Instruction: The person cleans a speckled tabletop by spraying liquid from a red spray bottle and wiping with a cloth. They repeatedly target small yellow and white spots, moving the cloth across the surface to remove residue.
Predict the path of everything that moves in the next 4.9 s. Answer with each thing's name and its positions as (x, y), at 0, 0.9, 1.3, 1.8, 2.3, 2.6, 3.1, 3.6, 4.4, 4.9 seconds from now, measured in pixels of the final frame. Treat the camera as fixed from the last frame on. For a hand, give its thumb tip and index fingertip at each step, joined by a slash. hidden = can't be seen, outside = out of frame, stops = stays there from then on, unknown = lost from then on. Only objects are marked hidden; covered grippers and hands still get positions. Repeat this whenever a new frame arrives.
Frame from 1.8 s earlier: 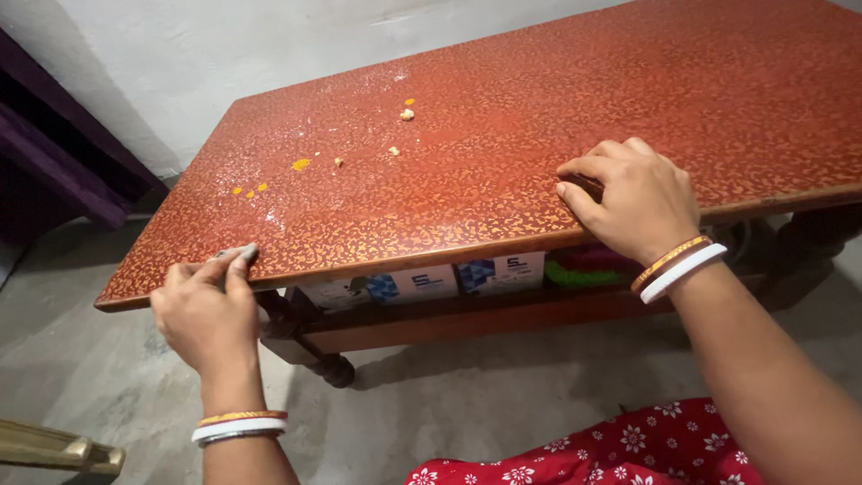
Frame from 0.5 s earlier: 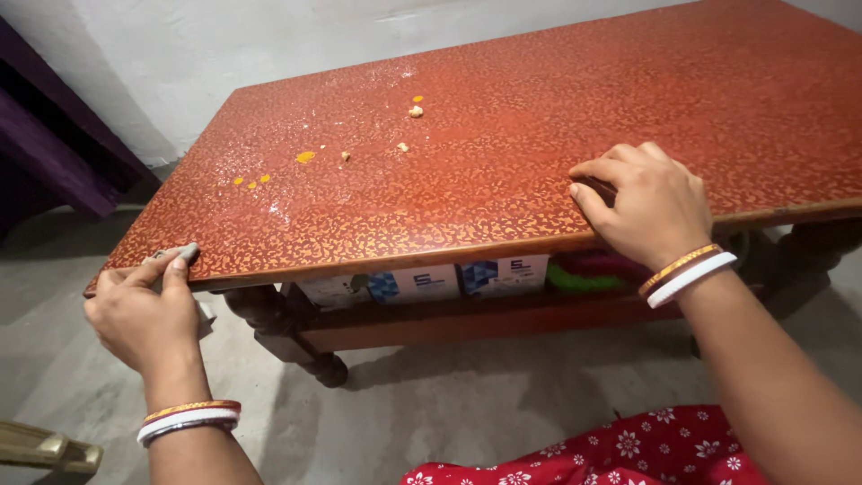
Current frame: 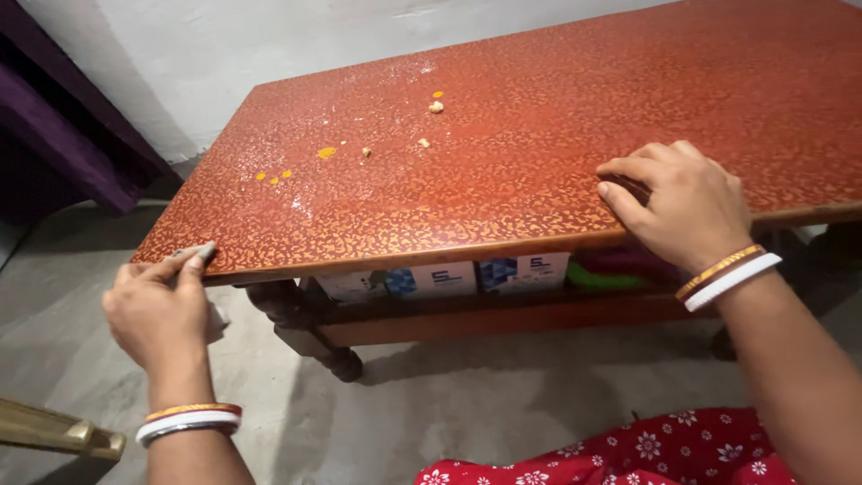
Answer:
small grey cloth: (195, 255) (211, 251) (149, 246) (179, 250) (162, 236) (161, 224) (222, 249) (166, 219) (268, 237) (216, 241)
left hand: (200, 262)/(188, 258) (212, 257)/(198, 251) (145, 243)/(131, 251) (178, 261)/(165, 259) (169, 232)/(148, 235) (164, 223)/(145, 223) (227, 253)/(217, 243) (170, 216)/(150, 216) (272, 244)/(263, 234) (219, 238)/(204, 238)

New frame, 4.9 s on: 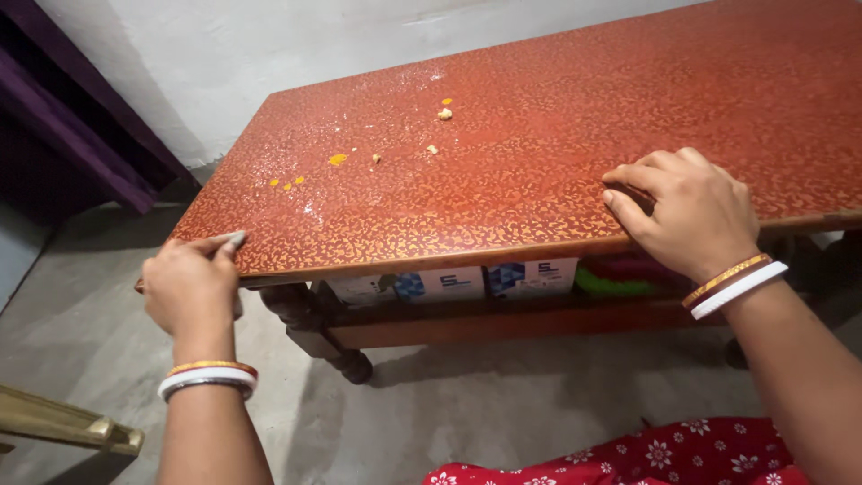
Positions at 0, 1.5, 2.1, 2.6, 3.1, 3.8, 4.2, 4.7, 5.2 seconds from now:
small grey cloth: (233, 241) (274, 225) (346, 213) (347, 215) (227, 225) (390, 221) (424, 220) (357, 216) (477, 194)
left hand: (236, 238)/(223, 238) (276, 227)/(262, 226) (356, 217)/(345, 218) (352, 219)/(344, 216) (228, 227)/(214, 223) (394, 223)/(383, 226) (433, 225)/(423, 221) (359, 219)/(346, 225) (474, 205)/(464, 206)

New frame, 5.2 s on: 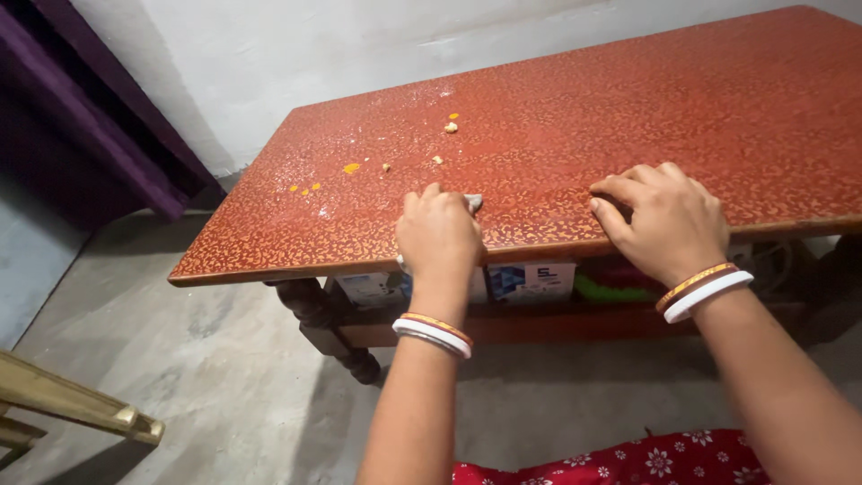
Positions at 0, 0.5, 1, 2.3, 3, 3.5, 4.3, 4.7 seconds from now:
small grey cloth: (471, 203) (311, 217) (367, 207) (337, 223) (325, 236) (265, 247) (267, 236) (256, 233)
left hand: (469, 214)/(459, 214) (310, 220)/(299, 222) (366, 207)/(360, 210) (340, 224)/(329, 225) (334, 240)/(324, 239) (273, 248)/(263, 245) (269, 234)/(257, 232) (258, 231)/(250, 232)
right hand: (592, 202)/(598, 195) (591, 205)/(597, 198) (589, 203)/(595, 195) (589, 204)/(593, 194) (585, 208)/(588, 199) (583, 206)/(587, 196) (433, 386)/(421, 368) outside

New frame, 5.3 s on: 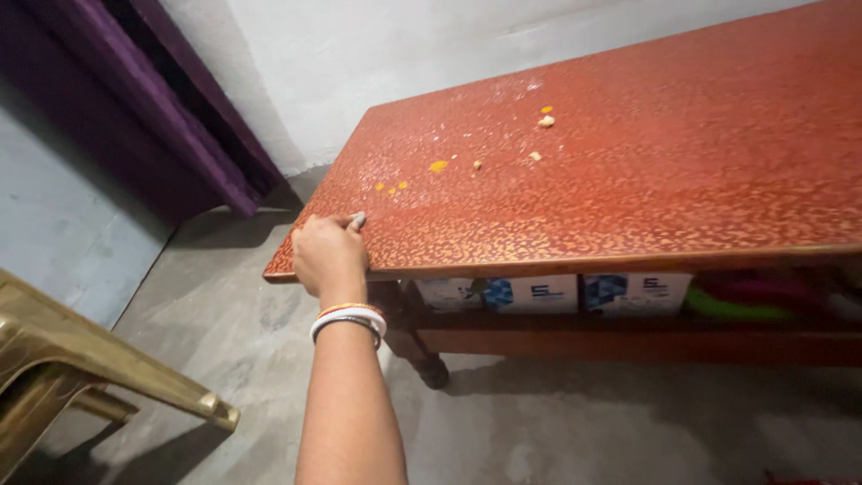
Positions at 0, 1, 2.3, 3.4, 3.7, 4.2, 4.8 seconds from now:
small grey cloth: (356, 220) (417, 232) (572, 194) (557, 183) (540, 183) (448, 185) (433, 210)
red spray bottle: hidden (775, 138) (786, 96) (784, 95) (769, 97) (765, 98) (763, 101)
left hand: (357, 220)/(349, 219) (425, 234)/(416, 231) (574, 195)/(566, 195) (552, 195)/(547, 193) (536, 188)/(531, 191) (442, 185)/(431, 191) (433, 218)/(428, 209)
right hand: outside (625, 128)/(642, 121) outside outside outside outside outside

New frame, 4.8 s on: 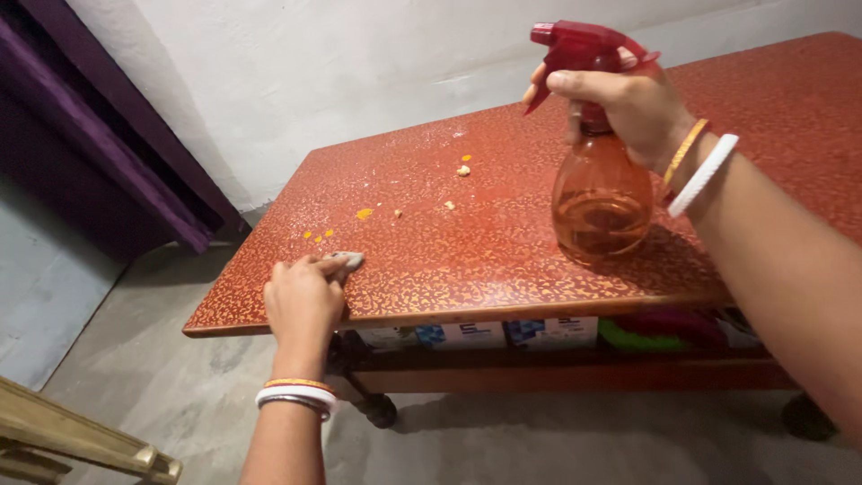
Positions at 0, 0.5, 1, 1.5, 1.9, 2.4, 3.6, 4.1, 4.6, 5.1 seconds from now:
small grey cloth: (346, 261) (235, 275) (280, 281) (270, 255) (263, 247) (277, 280) (270, 281) (283, 273) (263, 233) (267, 239)
red spray bottle: (601, 168) (590, 165) (583, 162) (571, 164) (571, 165) (577, 164) (583, 168) (580, 163) (575, 160) (572, 162)
left hand: (345, 269)/(342, 260) (233, 282)/(233, 275) (277, 290)/(278, 282) (259, 262)/(262, 251) (254, 259)/(262, 247) (274, 287)/(279, 280) (251, 298)/(250, 296) (275, 294)/(275, 279) (252, 245)/(257, 232) (273, 251)/(264, 235)
right hand: (557, 83)/(544, 82) (553, 75)/(538, 74) (546, 80)/(527, 67) (541, 79)/(525, 69) (545, 83)/(526, 54) (548, 81)/(531, 56) (551, 84)/(534, 76) (547, 84)/(530, 65) (553, 83)/(532, 77) (548, 81)/(528, 42)

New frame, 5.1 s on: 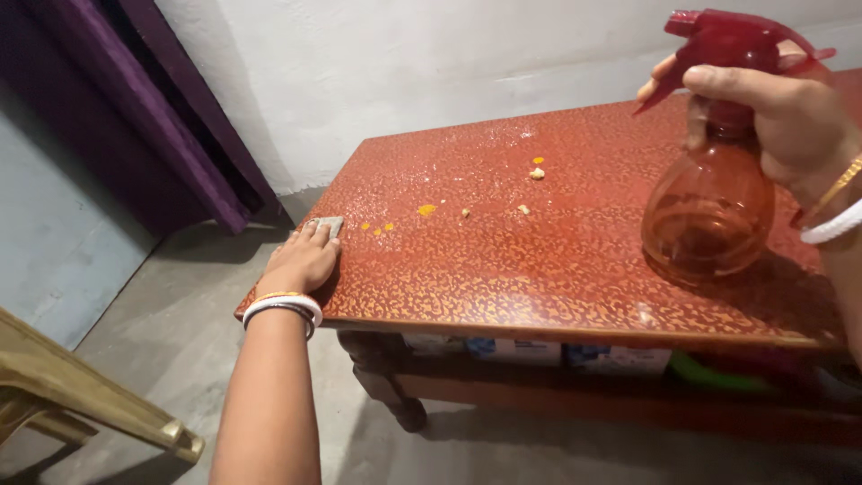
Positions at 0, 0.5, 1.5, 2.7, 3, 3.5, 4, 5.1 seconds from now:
small grey cloth: (327, 228) (332, 246) (336, 209) (315, 243) (343, 251) (461, 246) (395, 248) (426, 272)
red spray bottle: (715, 178) (716, 176) (717, 176) (720, 184) (718, 182) (732, 184) (731, 181) (718, 187)
left hand: (333, 241)/(323, 223) (349, 255)/(330, 237) (344, 220)/(340, 205) (336, 251)/(316, 232) (368, 260)/(344, 240) (495, 265)/(468, 240) (395, 258)/(390, 244) (430, 291)/(416, 268)
right hand: (703, 83)/(680, 38) (705, 79)/(680, 37) (702, 87)/(677, 73) (700, 86)/(677, 73) (693, 87)/(670, 46) (706, 90)/(683, 40) (724, 73)/(696, 65) (703, 81)/(681, 64)

